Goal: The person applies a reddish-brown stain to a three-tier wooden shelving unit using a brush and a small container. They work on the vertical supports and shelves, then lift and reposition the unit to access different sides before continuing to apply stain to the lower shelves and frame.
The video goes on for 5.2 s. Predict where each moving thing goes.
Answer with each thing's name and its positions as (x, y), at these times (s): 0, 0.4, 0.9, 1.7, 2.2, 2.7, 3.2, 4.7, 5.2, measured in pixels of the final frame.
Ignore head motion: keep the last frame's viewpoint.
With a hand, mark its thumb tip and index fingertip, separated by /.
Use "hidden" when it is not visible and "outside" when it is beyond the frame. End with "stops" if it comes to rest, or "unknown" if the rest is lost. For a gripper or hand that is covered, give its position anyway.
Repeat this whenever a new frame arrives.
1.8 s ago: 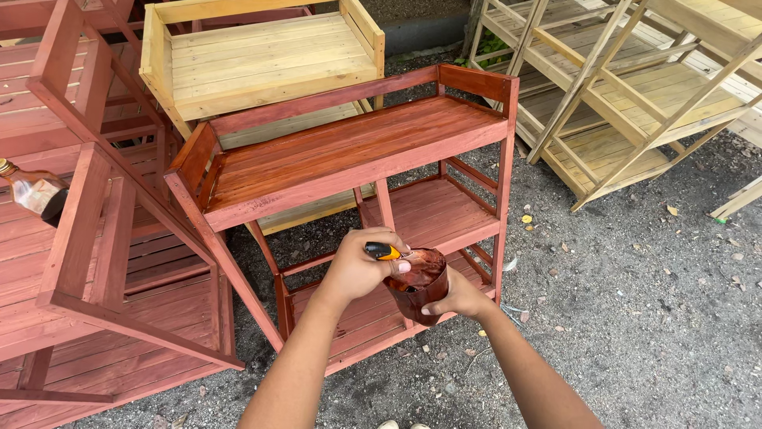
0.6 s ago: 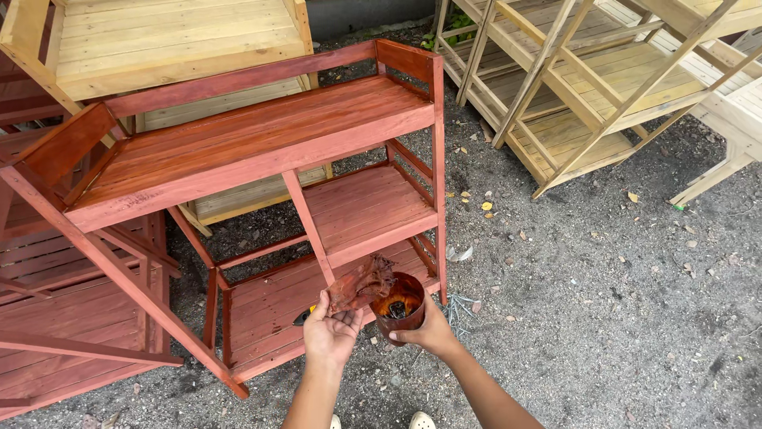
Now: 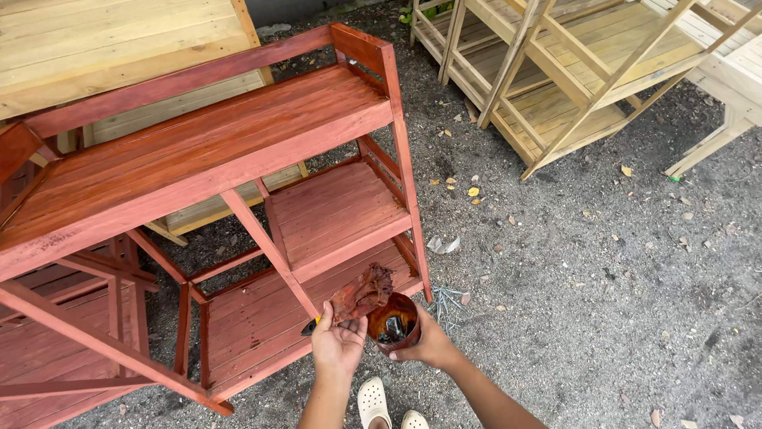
paintbrush with yellow and black handle: (350, 302) (361, 278) (369, 294) (355, 271) (349, 232) hidden hidden (311, 252) (341, 235)
small reddish-brown stain container: (394, 324) (404, 302) (431, 301) (413, 284) (398, 271) (400, 268) stops
left hand: (324, 303)/(339, 301) (333, 276)/(350, 274) (347, 297)/(361, 295) (348, 273)/(348, 271) (347, 231)/(342, 228) (367, 222)/(362, 218) (378, 217)/(374, 210) (311, 246)/(304, 242) (342, 232)/(339, 230)
right hand: (393, 357)/(399, 301) (398, 335)/(411, 283) (423, 333)/(439, 286) (410, 305)/(416, 273) (392, 290)/(403, 261) (391, 286)/(405, 260) stops

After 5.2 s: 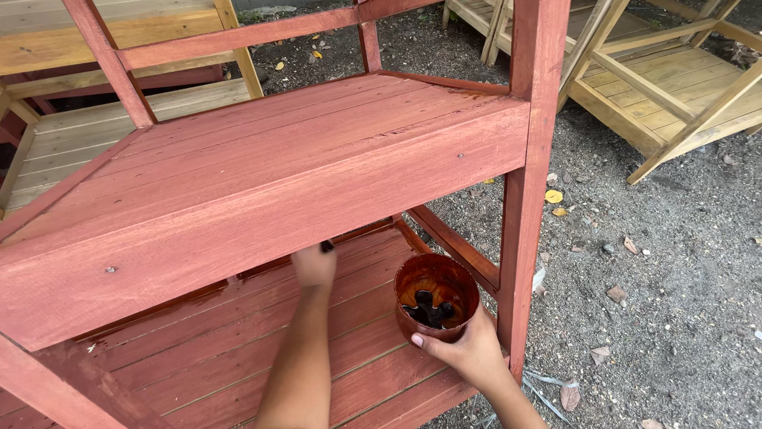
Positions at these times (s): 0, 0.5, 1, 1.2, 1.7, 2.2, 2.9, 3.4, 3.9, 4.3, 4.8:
paintbrush with yellow and black handle: (325, 245) (256, 269) (392, 237) (391, 238) (345, 250) (237, 262) (324, 237) (376, 222) (407, 252) (421, 293) (415, 279)
small reddish-brown stain container: (436, 300) (438, 297) (448, 302) (446, 303) (449, 301) (449, 296) (481, 352) (523, 379) (531, 378) (523, 365) (536, 376)
left hand: (326, 240)/(321, 236) (255, 260)/(249, 252) (394, 235)/(388, 223) (399, 223)/(393, 216) (350, 237)/(343, 230) (239, 258)/(235, 248) (357, 214)/(342, 212) (376, 224)/(366, 222) (405, 255)/(397, 254) (410, 293)/(398, 295) (401, 282)/(389, 275)
right hand: (417, 338)/(440, 285) (417, 334)/(449, 286) (422, 334)/(464, 290) (421, 335)/(463, 289) (423, 332)/(464, 288) (421, 331)/(460, 282) (453, 391)/(496, 325) (492, 420)/(536, 350) (507, 425)/(529, 362) (504, 413)/(524, 352) (517, 422)/(533, 352)

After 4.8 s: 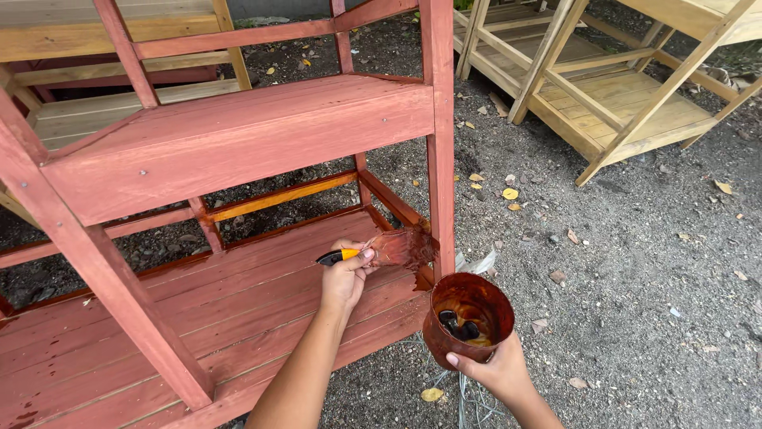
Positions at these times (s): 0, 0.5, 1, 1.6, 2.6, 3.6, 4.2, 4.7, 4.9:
paintbrush with yellow and black handle: (379, 250) (361, 223) hidden hidden (351, 202) (381, 246) (312, 211) (346, 204) (348, 205)
small reddish-brown stain container: (468, 322) (449, 324) (437, 320) (409, 278) (407, 277) (422, 301) (393, 271) (392, 253) (390, 256)
left hand: (367, 253)/(357, 247) (354, 222)/(344, 217) (336, 208)/(325, 193) (350, 207)/(344, 199) (358, 193)/(345, 188) (384, 254)/(373, 249) (316, 227)/(325, 227) (350, 222)/(352, 208) (355, 221)/(355, 211)
right hand: (450, 355)/(469, 305) (428, 359)/(462, 299) (411, 349)/(454, 296) (382, 302)/(413, 268) (381, 299)/(413, 265) (407, 335)/(432, 279) (374, 299)/(409, 252) (372, 282)/(404, 239) (370, 285)/(401, 244)

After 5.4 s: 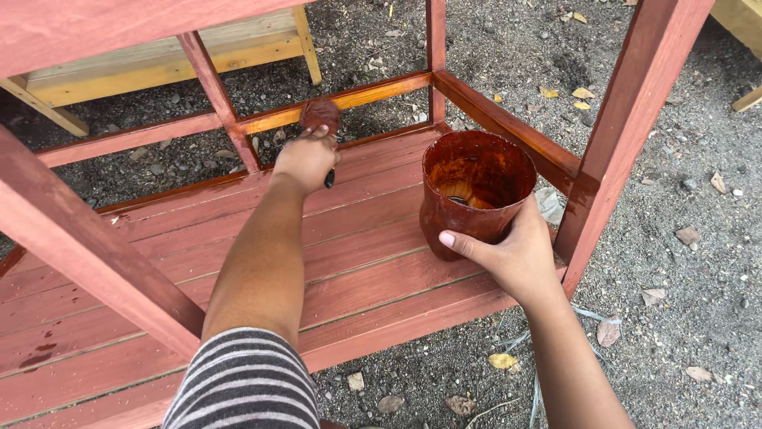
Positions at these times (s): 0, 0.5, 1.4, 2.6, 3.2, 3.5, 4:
paintbrush with yellow and black handle: (321, 137) (249, 148) (318, 135) (418, 236) (476, 219) (481, 223) (484, 224)
small reddish-brown stain container: (475, 193) (478, 195) (512, 225) (549, 330) (667, 330) (659, 323) (639, 301)
left hand: (324, 161)/(335, 162) (275, 161)/(279, 164) (328, 157)/(328, 135) (403, 213)/(413, 226) (459, 194)/(466, 206) (467, 201)/(471, 214) (473, 199)/(476, 212)
right hand: (445, 237)/(489, 176) (448, 242)/(492, 178) (490, 278)/(511, 211) (558, 389)/(543, 297) (649, 381)/(679, 302) (641, 371)/(672, 296) (627, 347)/(652, 280)

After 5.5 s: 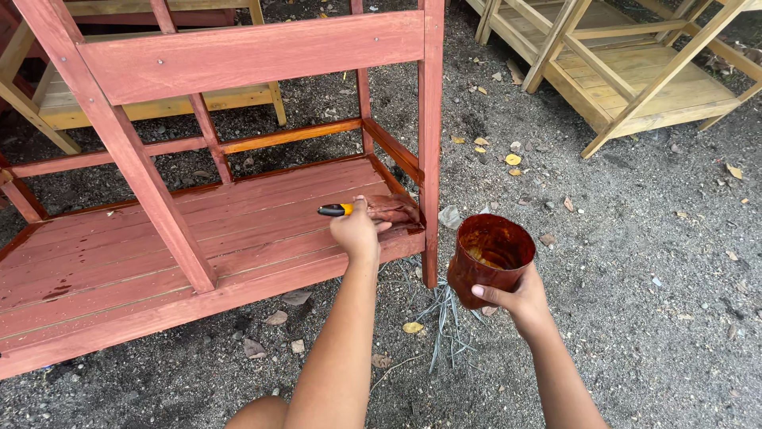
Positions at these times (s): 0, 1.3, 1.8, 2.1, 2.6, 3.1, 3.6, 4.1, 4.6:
paintbrush with yellow and black handle: (371, 211) (398, 220) (397, 229) (394, 238) (396, 219) (389, 124) (377, 117) (362, 120) (393, 180)
small reddish-brown stain container: (491, 260) (493, 263) (487, 257) (478, 256) (493, 259) (488, 249) (494, 230) (487, 219) (490, 230)
left hand: (358, 194)/(362, 201) (394, 213)/(392, 227) (394, 225)/(394, 237) (390, 234)/(389, 245) (393, 211)/(393, 223) (386, 111)/(384, 120) (358, 113)/(368, 113) (349, 112)/(352, 119) (387, 175)/(386, 186)
right hand: (476, 290)/(501, 245) (476, 297)/(504, 248) (471, 288)/(497, 246) (464, 285)/(491, 244) (474, 288)/(502, 249) (470, 276)/(500, 237) (476, 258)/(508, 219) (467, 251)/(500, 204) (470, 260)/(502, 219)

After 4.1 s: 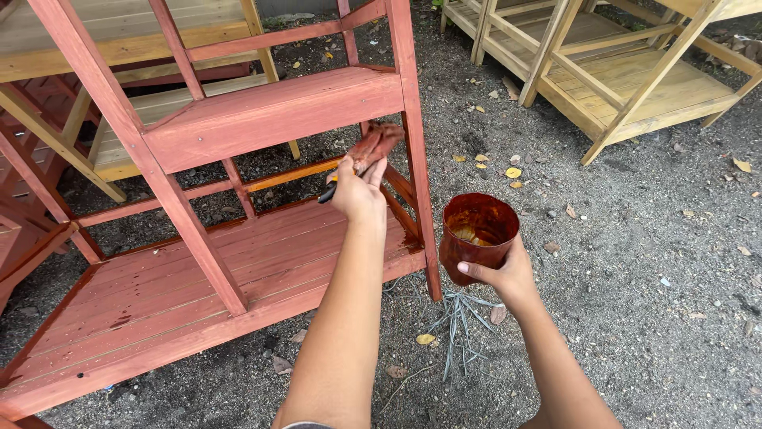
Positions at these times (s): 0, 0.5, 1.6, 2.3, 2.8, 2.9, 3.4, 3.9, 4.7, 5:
paintbrush with yellow and black handle: (362, 158) (393, 207) (401, 236) (375, 150) (379, 151) (378, 153) (393, 230) (354, 240) (222, 258) (228, 199)
small reddish-brown stain container: (477, 237) (482, 246) (479, 259) (484, 262) (497, 258) (494, 257) (476, 264) (463, 274) (353, 287) (350, 295)
left hand: (350, 152)/(353, 158) (388, 203)/(388, 212) (405, 240)/(398, 245) (369, 150)/(364, 150) (365, 155)/(367, 158) (368, 154)/(365, 159) (385, 225)/(383, 231) (346, 239)/(348, 237) (230, 263)/(219, 253) (254, 216)/(248, 208)
right hand: (461, 267)/(489, 222) (465, 274)/(493, 235) (464, 287)/(490, 247) (468, 290)/(495, 248) (482, 287)/(509, 245) (478, 284)/(504, 243) (460, 290)/(486, 251) (451, 298)/(476, 263) (355, 318)/(360, 265) (347, 324)/(353, 272)

